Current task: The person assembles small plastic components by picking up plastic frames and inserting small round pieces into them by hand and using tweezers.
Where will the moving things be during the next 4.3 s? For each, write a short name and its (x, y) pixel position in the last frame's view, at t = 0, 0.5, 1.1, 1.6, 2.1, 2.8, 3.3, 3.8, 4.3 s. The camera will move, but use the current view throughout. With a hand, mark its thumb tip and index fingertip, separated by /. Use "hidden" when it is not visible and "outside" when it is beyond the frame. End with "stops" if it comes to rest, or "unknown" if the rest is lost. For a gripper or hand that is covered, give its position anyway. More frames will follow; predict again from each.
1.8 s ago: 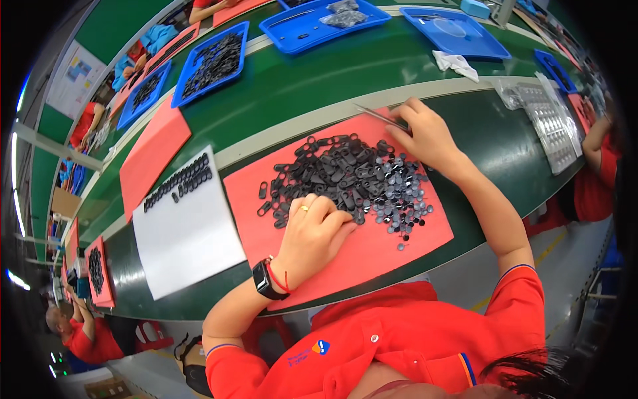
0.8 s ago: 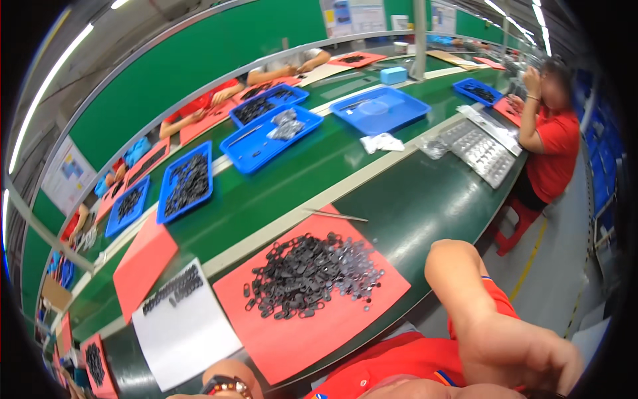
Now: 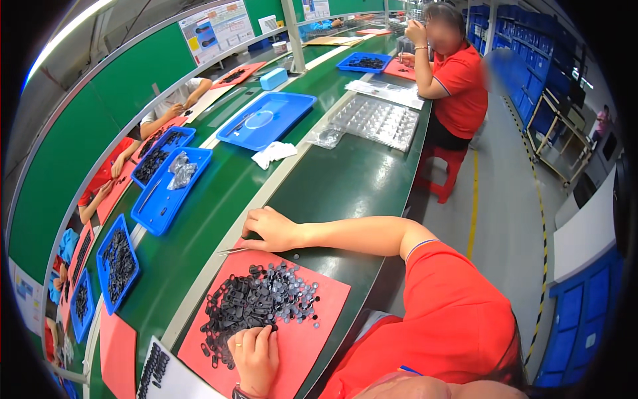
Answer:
black oval plastic frame: hidden hidden hidden hidden hidden hidden hidden (253, 326) (234, 319)
small round dark insert: hidden hidden hidden hidden hidden hidden hidden (257, 267) (237, 316)
left hand: (273, 335)/(270, 330) (277, 339)/(273, 335) (275, 337)/(271, 337) (276, 338)/(271, 337) (276, 338)/(272, 338) (255, 332)/(248, 332) (257, 329)/(250, 328) (257, 331)/(246, 319) (234, 320)/(224, 304)
right hand: (246, 245)/(248, 236) (251, 251)/(253, 244) (253, 248)/(254, 242) (253, 248)/(254, 241) (254, 247)/(254, 240) (255, 253)/(253, 248) (269, 277)/(265, 274) (261, 264)/(260, 260) (247, 311)/(240, 310)

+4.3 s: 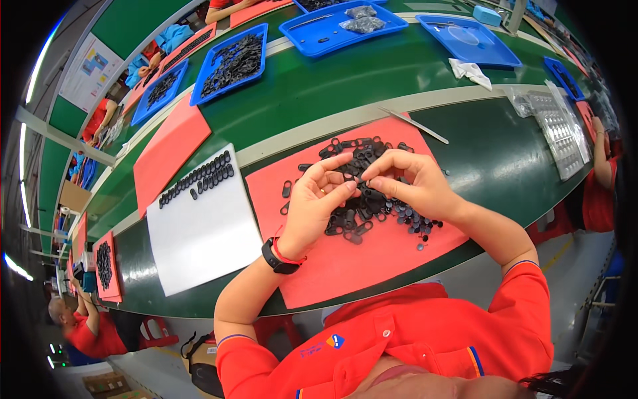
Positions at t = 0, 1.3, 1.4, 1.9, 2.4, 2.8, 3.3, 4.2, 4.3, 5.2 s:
black oval plastic frame: (351, 180) (368, 183) (368, 184) (368, 185) (368, 185) (366, 186) (368, 186) (370, 190) stops
left hand: (353, 181)/(352, 158) (361, 186)/(365, 174) (359, 185)/(364, 173) (360, 188)/(364, 177) (360, 188)/(364, 178) (359, 188)/(362, 179) (359, 188)/(363, 178) (364, 192)/(366, 181) (364, 192)/(366, 181) (365, 194)/(369, 187)
right hand: (378, 182)/(370, 176) (379, 184)/(384, 182) stops

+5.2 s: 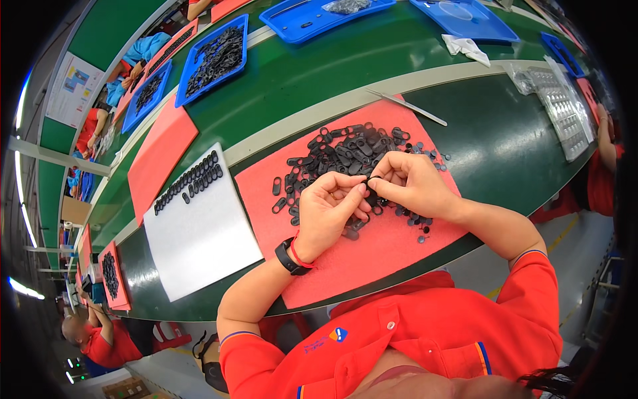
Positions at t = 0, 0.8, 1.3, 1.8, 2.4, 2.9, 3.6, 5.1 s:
black oval plastic frame: (369, 181) (371, 183) (372, 185) (372, 186) (372, 187) (370, 184) (379, 189) (182, 204)
left hand: (361, 186)/(365, 178) (365, 188)/(366, 182) (364, 191)/(367, 186) (363, 190)/(366, 187) (364, 191)/(366, 189) (364, 186)/(366, 182) (374, 193)/(372, 191) (192, 207)/(181, 200)

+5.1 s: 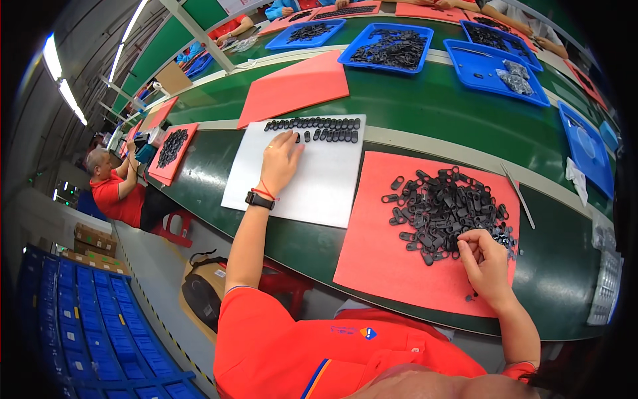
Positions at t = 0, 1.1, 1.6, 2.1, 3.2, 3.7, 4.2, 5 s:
left hand: (302, 147)/(296, 134) (327, 148)/(339, 135) (466, 243)/(484, 225) (464, 337)/(473, 339) (494, 299)/(494, 279) (447, 345)/(473, 315) (483, 238)/(498, 232) (473, 216)/(485, 191)
right hand: (464, 243)/(465, 240) (512, 205)/(512, 208) (513, 202)/(516, 201) (566, 268)/(494, 207) (509, 216)/(511, 209) (493, 223)/(495, 220) (487, 233)/(493, 222) (516, 206)/(519, 198)

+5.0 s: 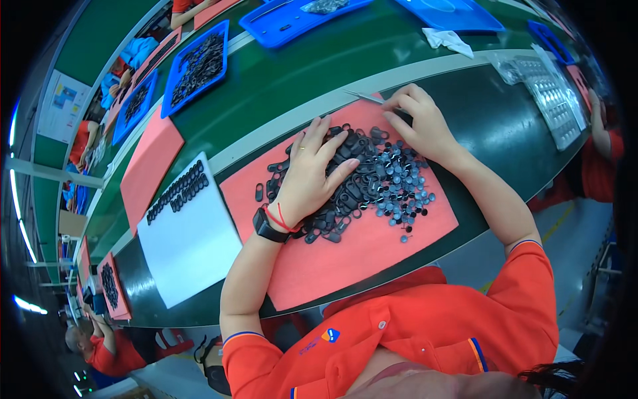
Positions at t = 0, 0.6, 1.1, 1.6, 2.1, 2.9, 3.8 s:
metal tweezers: (375, 100) (381, 104) (378, 95) (358, 121) (343, 176) (339, 193) (337, 208)
small round gray piece: hidden hidden hidden hidden (298, 182) (309, 193) (312, 201)
left hand: (352, 163)/(346, 131) (377, 193)/(382, 171) (385, 217)/(395, 202) (383, 209)/(383, 205) (284, 186)/(285, 176) (299, 196)/(301, 182) (304, 204)/(307, 189)
right hand: (392, 117)/(390, 107) (393, 109)/(389, 101) (400, 100)/(391, 91) (390, 123)/(380, 114) (372, 177)/(366, 166) (373, 192)/(365, 182) (378, 216)/(368, 210)

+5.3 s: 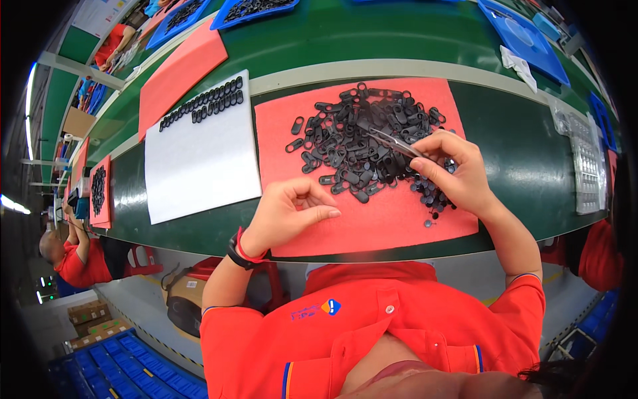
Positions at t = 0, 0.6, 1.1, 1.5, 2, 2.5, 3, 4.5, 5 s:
metal tweezers: (401, 146) (399, 149) (394, 154) (401, 172) (400, 162) (399, 166) (398, 166) (391, 186) (397, 175)
small round gray piece: hidden hidden (384, 180) (378, 171) (363, 159) (364, 161) (362, 160) (353, 190) (340, 216)
left hand: (334, 210)/(330, 204) (350, 173)/(352, 158) (374, 181)/(372, 177) (373, 171)/(373, 164) (351, 157)/(357, 156) (351, 158)/(358, 159) (350, 157)/(357, 158) (345, 188)/(349, 191) (334, 224)/(328, 218)
right hand: (418, 165)/(417, 153) (415, 167)/(415, 155) (409, 173)/(408, 162) (404, 196)/(402, 182) (412, 171)/(406, 166) (410, 175)/(407, 169) (410, 175)/(405, 168) (407, 193)/(402, 185) (412, 184)/(409, 169)

